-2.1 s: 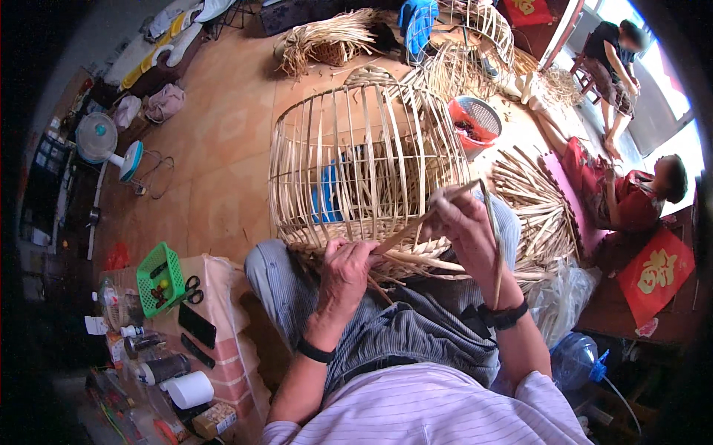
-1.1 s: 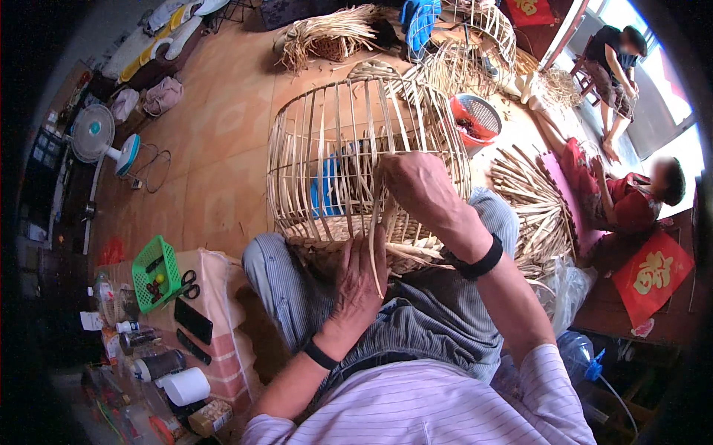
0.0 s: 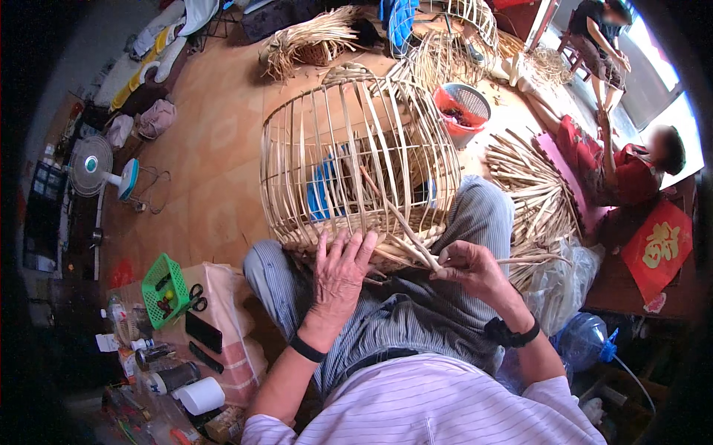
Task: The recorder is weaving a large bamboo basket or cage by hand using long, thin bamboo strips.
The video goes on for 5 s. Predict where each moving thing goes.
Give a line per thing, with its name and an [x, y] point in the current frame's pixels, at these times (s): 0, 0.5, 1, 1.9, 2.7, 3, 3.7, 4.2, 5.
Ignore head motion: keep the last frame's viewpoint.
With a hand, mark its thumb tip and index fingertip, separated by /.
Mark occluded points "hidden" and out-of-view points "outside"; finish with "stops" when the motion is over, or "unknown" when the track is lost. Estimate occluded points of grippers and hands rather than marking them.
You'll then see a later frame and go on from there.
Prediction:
long thin weaving strip: [414, 239] [422, 185] [436, 230] [442, 228] hidden hidden hidden hidden hidden
long thin weaving strip: hidden hidden hidden [441, 264] [479, 217] [456, 167] [471, 187] [333, 266] [320, 226]
left hand: [368, 267]/[372, 231] [372, 238]/[366, 238] [371, 237]/[364, 237] [367, 259]/[386, 229] [381, 248]/[381, 234] [373, 252]/[379, 223] [380, 257]/[382, 228] [384, 254]/[384, 234] [377, 265]/[381, 239]
right hand: [437, 273]/[440, 264] [426, 197]/[433, 209] [446, 255]/[447, 276] [447, 286]/[455, 260] [408, 262]/[408, 242] [410, 189]/[410, 190] [396, 229]/[392, 217] [395, 233]/[395, 224] [400, 236]/[391, 216]

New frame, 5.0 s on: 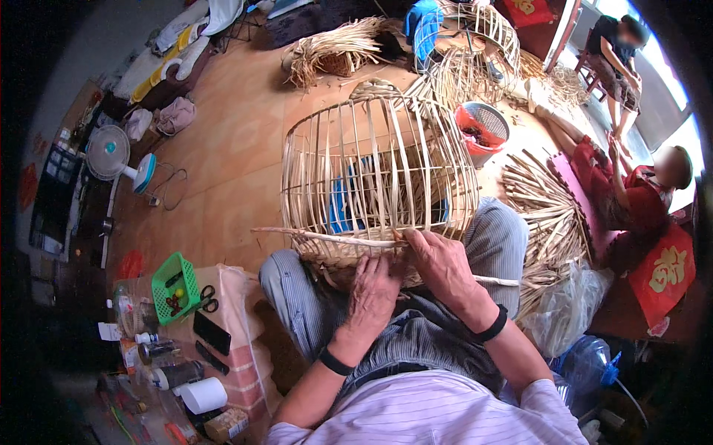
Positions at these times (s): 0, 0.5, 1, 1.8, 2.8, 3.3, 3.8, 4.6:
long thin weaving strip: [340, 239] [357, 228] [389, 238] [406, 224] [394, 234] [471, 254] [508, 251] [490, 271]
left hand: [393, 281]/[399, 256] [385, 277]/[405, 245] [384, 271]/[397, 245] [400, 274]/[411, 254] [308, 425]/[302, 397] [391, 264]/[413, 243] [403, 259]/[413, 240] [403, 254]/[414, 243]
right hand: [418, 254]/[410, 234] [413, 258]/[424, 247] [450, 240]/[458, 236] [446, 268]/[453, 257] [415, 259]/[430, 250] [530, 243]/[523, 259] [423, 264]/[439, 250] [434, 287]/[445, 275]

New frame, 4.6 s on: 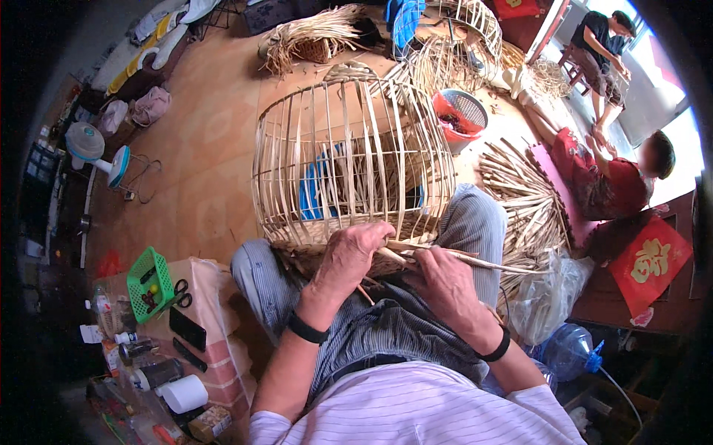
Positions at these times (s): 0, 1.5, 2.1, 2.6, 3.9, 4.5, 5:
thin brown-tipped weaving strip: [396, 258] [415, 164] [418, 164] [411, 176] [362, 213] [370, 209] [386, 224]
left hand: [376, 242]/[388, 230] [383, 250]/[386, 233] [383, 255]/[388, 242] [383, 253]/[391, 240] [385, 238]/[387, 231] [384, 250]/[391, 237] [278, 242]/[276, 225]
right hand: [409, 276]/[421, 264] [403, 225]/[408, 222] [403, 231]/[403, 218] [404, 232]/[406, 222] [421, 233]/[423, 228] [404, 244]/[416, 240] [404, 247]/[420, 238]

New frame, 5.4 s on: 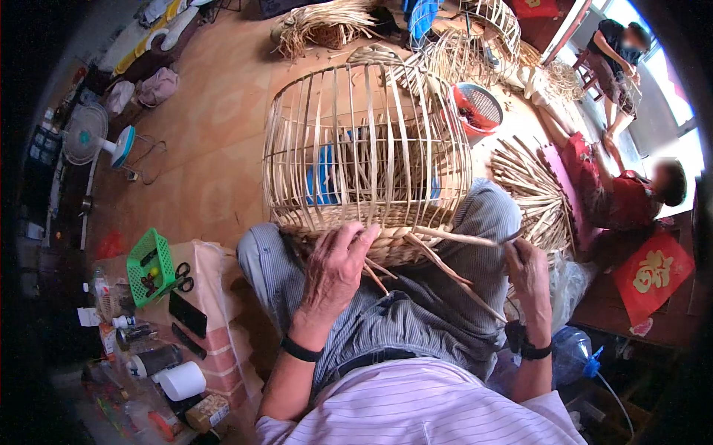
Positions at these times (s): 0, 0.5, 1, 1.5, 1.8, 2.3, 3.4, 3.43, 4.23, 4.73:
thin brown-tipped weaving strip: [459, 238] [475, 241] [434, 232] hidden hidden hidden hidden hidden hidden hidden
long tan weaving strip: hidden hidden hidden hidden hidden hidden [421, 244] [421, 240] [400, 131] [349, 133]
left hand: [358, 247]/[371, 228] [368, 236]/[370, 227] [369, 234]/[373, 222] [372, 230]/[379, 216] [366, 220]/[371, 209] [326, 219]/[334, 209] [365, 250]/[370, 231] [365, 249]/[370, 232] [364, 230]/[361, 217] [365, 227]/[358, 222]
right hand: [504, 246]/[512, 258] [431, 254]/[438, 253] [450, 215]/[455, 208] [455, 195]/[462, 197] [450, 178]/[460, 188] [419, 174]/[432, 180] [452, 243]/[425, 267] [467, 230]/[428, 260] [373, 175]/[373, 175] [364, 174]/[371, 165]

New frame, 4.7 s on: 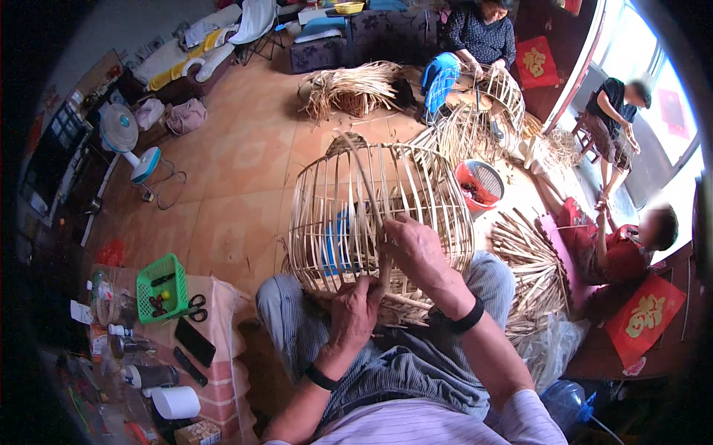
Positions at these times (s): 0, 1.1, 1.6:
long tan weaving strip: [373, 206] [385, 226] [389, 241]
right hand: [383, 242]/[389, 235] [400, 262]/[413, 258] [411, 278]/[418, 271]

